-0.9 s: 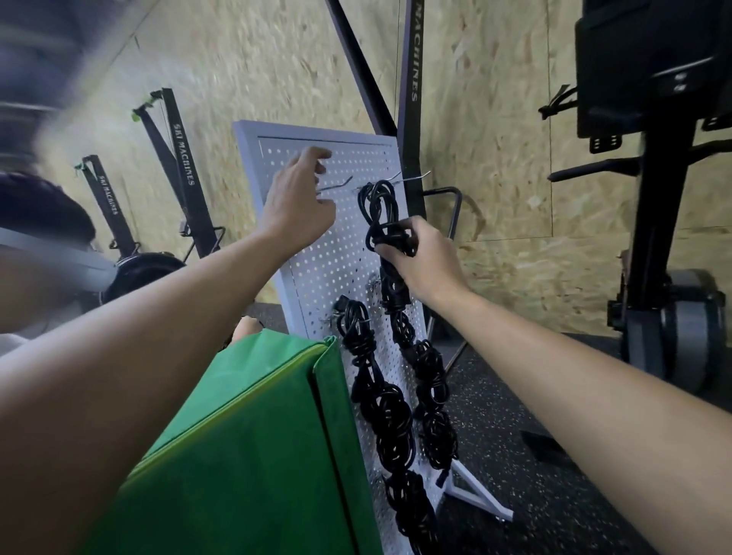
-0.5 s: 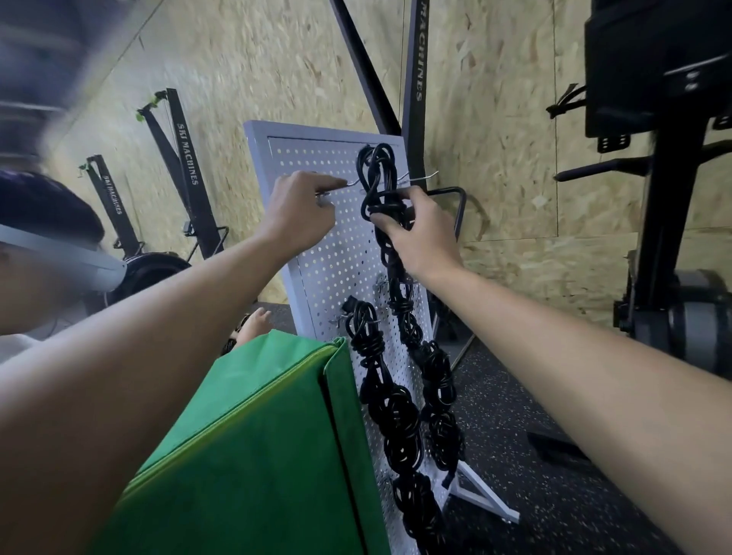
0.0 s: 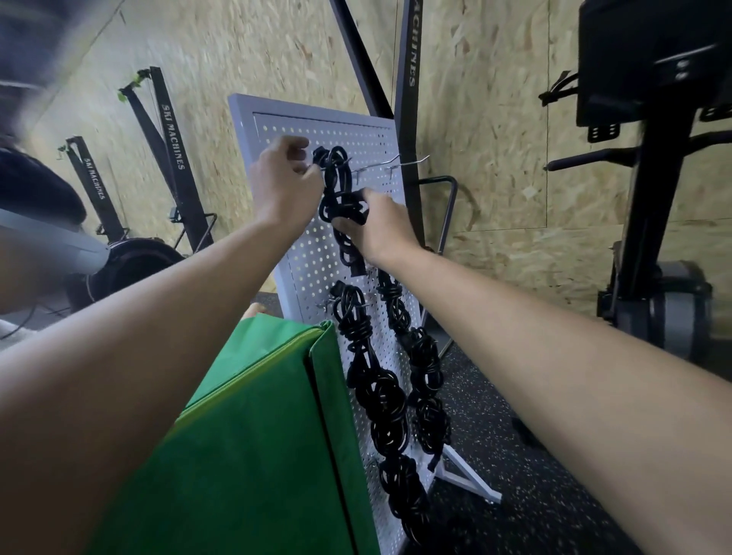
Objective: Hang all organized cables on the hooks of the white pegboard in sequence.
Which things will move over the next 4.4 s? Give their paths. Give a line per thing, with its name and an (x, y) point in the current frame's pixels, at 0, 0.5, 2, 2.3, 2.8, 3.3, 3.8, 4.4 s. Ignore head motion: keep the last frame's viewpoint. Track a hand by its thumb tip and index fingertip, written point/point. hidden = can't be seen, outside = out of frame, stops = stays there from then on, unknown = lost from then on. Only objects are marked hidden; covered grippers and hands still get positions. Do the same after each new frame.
thick coiled black cable: hidden outside outside (530, 506) (551, 410) (506, 279) (456, 175) (422, 169)
left hand: (304, 167)/(305, 141) (448, 265)/(445, 241) outside (547, 523)/(520, 505) (520, 391)/(501, 365) (443, 177)/(451, 174) (367, 135)/(389, 138) (350, 169)/(368, 169)
right hand: (333, 216)/(348, 206) (438, 328)/(450, 291) (538, 538)/(536, 509) (549, 473)/(571, 459) (519, 370)/(532, 340) (463, 264)/(483, 239) (425, 185)/(444, 163) (399, 166)/(422, 141)

